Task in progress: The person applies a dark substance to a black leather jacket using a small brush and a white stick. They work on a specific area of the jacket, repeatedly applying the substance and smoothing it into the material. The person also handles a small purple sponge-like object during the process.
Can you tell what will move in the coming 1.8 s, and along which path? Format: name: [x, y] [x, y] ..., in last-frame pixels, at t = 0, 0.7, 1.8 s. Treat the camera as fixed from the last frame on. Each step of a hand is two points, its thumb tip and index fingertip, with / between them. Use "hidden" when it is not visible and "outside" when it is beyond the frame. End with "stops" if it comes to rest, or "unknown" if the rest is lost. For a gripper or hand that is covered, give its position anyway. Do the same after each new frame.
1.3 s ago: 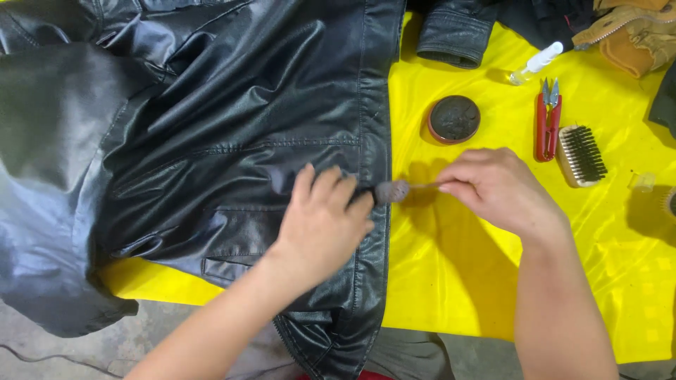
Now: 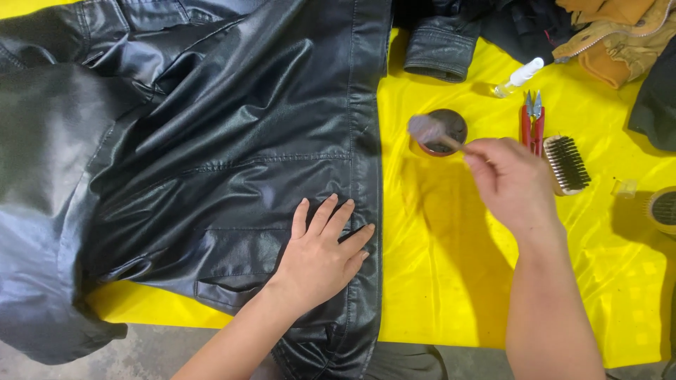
stick applicator with purple sponge tip: [436, 134] [460, 130] [381, 210]
left hand: [363, 252]/[369, 230] [364, 251]/[370, 230] [362, 257]/[354, 198]
right hand: [473, 159]/[469, 147] [509, 149]/[490, 141] [413, 204]/[412, 200]

